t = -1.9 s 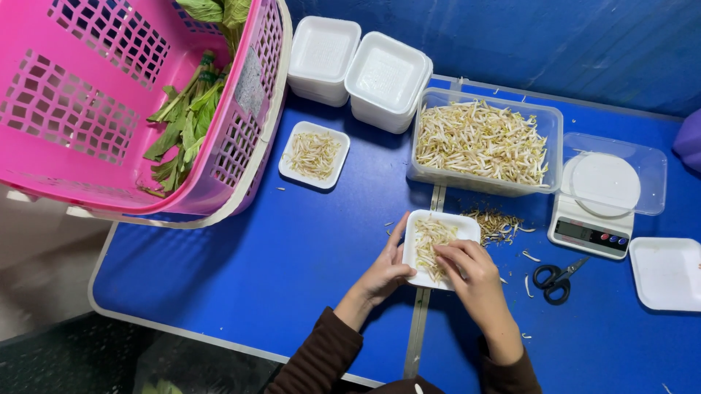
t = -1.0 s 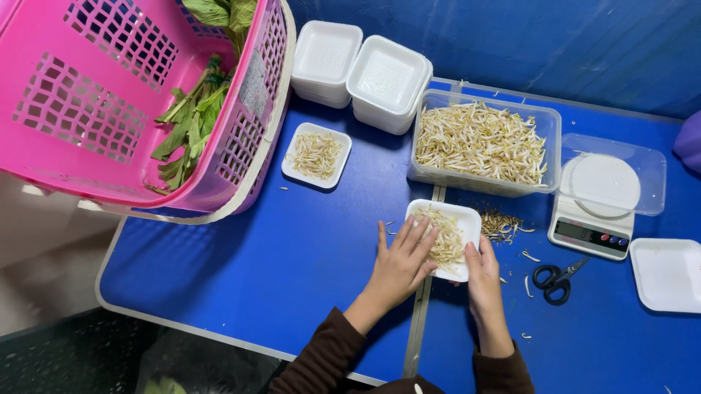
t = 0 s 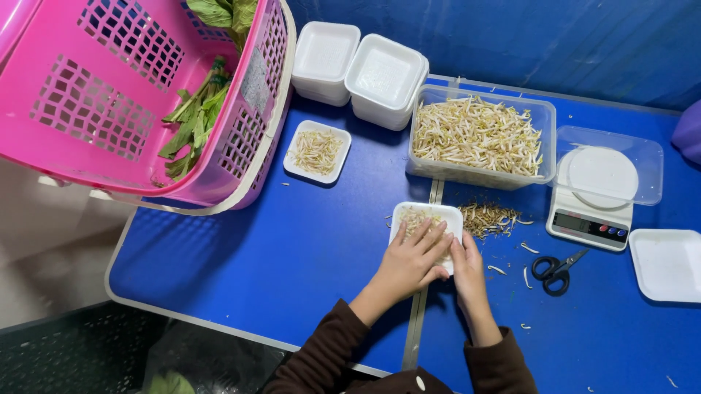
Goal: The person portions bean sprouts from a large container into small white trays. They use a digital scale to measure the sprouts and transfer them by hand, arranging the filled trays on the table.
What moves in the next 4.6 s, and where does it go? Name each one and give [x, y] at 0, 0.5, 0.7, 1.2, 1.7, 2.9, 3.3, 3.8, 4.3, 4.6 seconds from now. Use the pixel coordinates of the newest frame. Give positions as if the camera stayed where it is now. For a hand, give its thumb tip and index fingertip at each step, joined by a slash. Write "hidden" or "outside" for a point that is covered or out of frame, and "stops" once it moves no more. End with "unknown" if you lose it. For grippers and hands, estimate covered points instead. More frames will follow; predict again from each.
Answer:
left hand: [452, 277]/[453, 237] [446, 258]/[438, 216] [448, 265]/[447, 221] [437, 255]/[428, 211] [437, 257]/[431, 214] [452, 276]/[454, 234] [443, 271]/[446, 224] [431, 248]/[404, 201] [435, 253]/[404, 198] [423, 251]/[401, 200]

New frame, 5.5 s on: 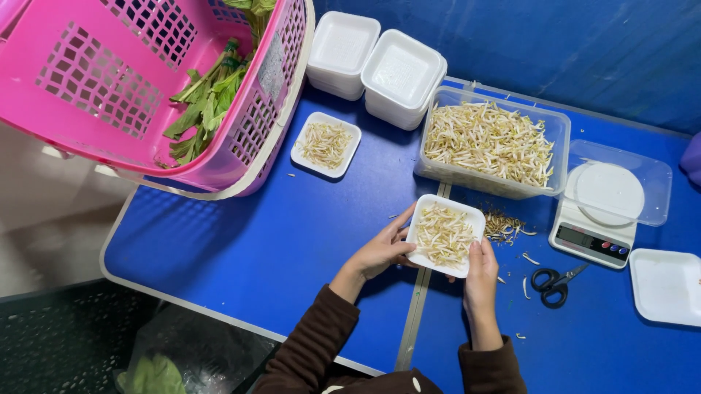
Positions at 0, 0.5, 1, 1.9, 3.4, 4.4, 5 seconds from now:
white foam tray of bean sprouts: [445, 235] [446, 235] [446, 234] [446, 235] [383, 168] stops
left hand: [417, 249]/[416, 203] [429, 251]/[420, 211] [421, 236]/[410, 241] [417, 239]/[409, 246] [357, 168]/[349, 150] [428, 178]/[418, 152] [434, 171]/[427, 148]

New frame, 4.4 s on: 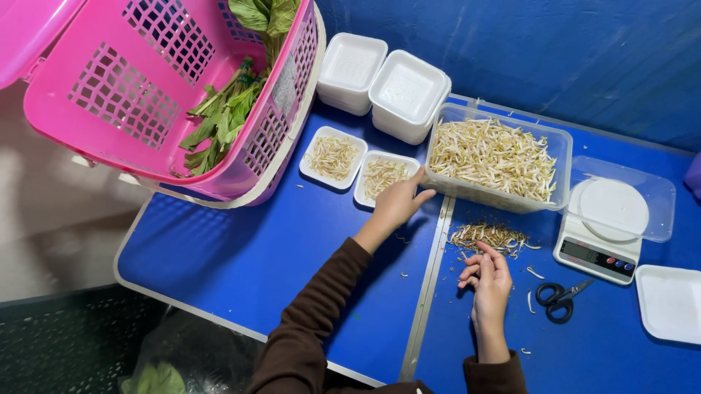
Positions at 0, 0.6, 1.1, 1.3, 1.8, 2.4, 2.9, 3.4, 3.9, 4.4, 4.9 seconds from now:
empty white foam tray: [352, 62] [352, 62] [352, 62] [352, 61] [346, 60] [307, 222] stops
empty white foam tray: hidden hidden hidden hidden hidden [344, 64] [344, 64] [349, 64] [350, 58] [402, 201] [384, 249]
left hand: [431, 190]/[421, 165] [436, 183]/[430, 161] [374, 92]/[359, 88] [367, 96]/[368, 88] [375, 97]/[373, 88] [282, 229]/[286, 218] [327, 170]/[316, 157] [354, 92]/[360, 98] [353, 82]/[356, 78] [419, 235]/[415, 244] [404, 291]/[394, 275]

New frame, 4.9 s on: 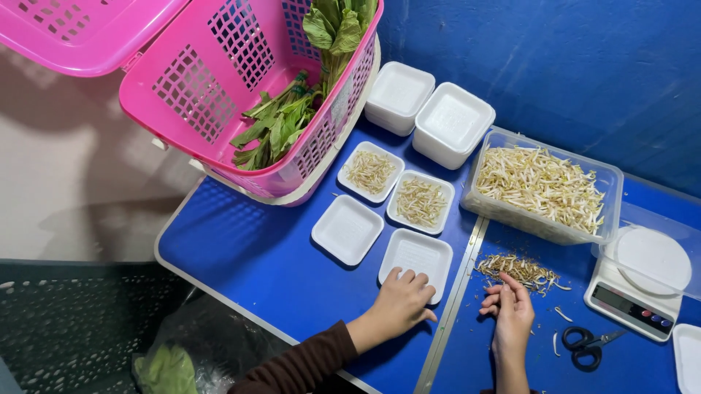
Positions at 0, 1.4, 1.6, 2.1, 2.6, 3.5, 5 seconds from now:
empty white foam tray: [347, 230] [347, 230] [347, 230] [347, 230] [347, 230] [350, 226] [350, 215]
empty white foam tray: [415, 265] [417, 265] [417, 265] [417, 265] [417, 265] [417, 265] [404, 228]
left hand: [432, 309]/[424, 292] [403, 180]/[400, 152] [380, 203]/[385, 156] [381, 194]/[385, 145] [406, 238]/[396, 230] [343, 209]/[330, 200] [401, 256]/[406, 247]

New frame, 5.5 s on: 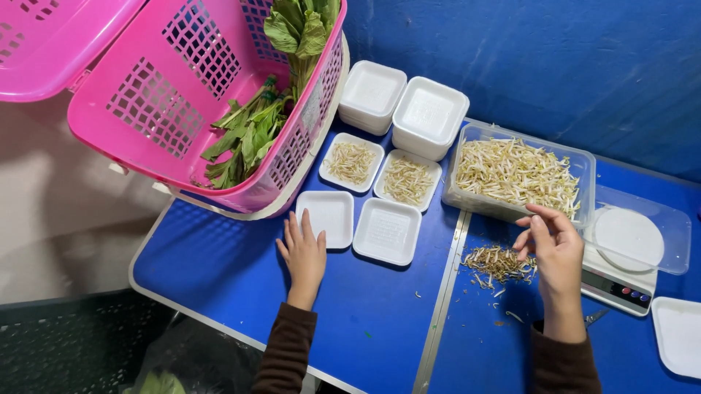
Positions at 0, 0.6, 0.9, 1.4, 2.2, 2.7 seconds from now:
handful of bean sprouts: hidden hidden hidden [516, 169] [545, 161] [524, 168]
left hand: [323, 236]/[306, 214] [378, 226]/[370, 203] [452, 229]/[454, 205] [494, 186]/[501, 172] [528, 75]/[539, 76] [524, 142]/[551, 144]
right hand: [535, 218]/[528, 207] [497, 187]/[493, 158] [493, 177]/[495, 168] [515, 167]/[514, 159] [550, 164]/[555, 152] [536, 164]/[541, 151]

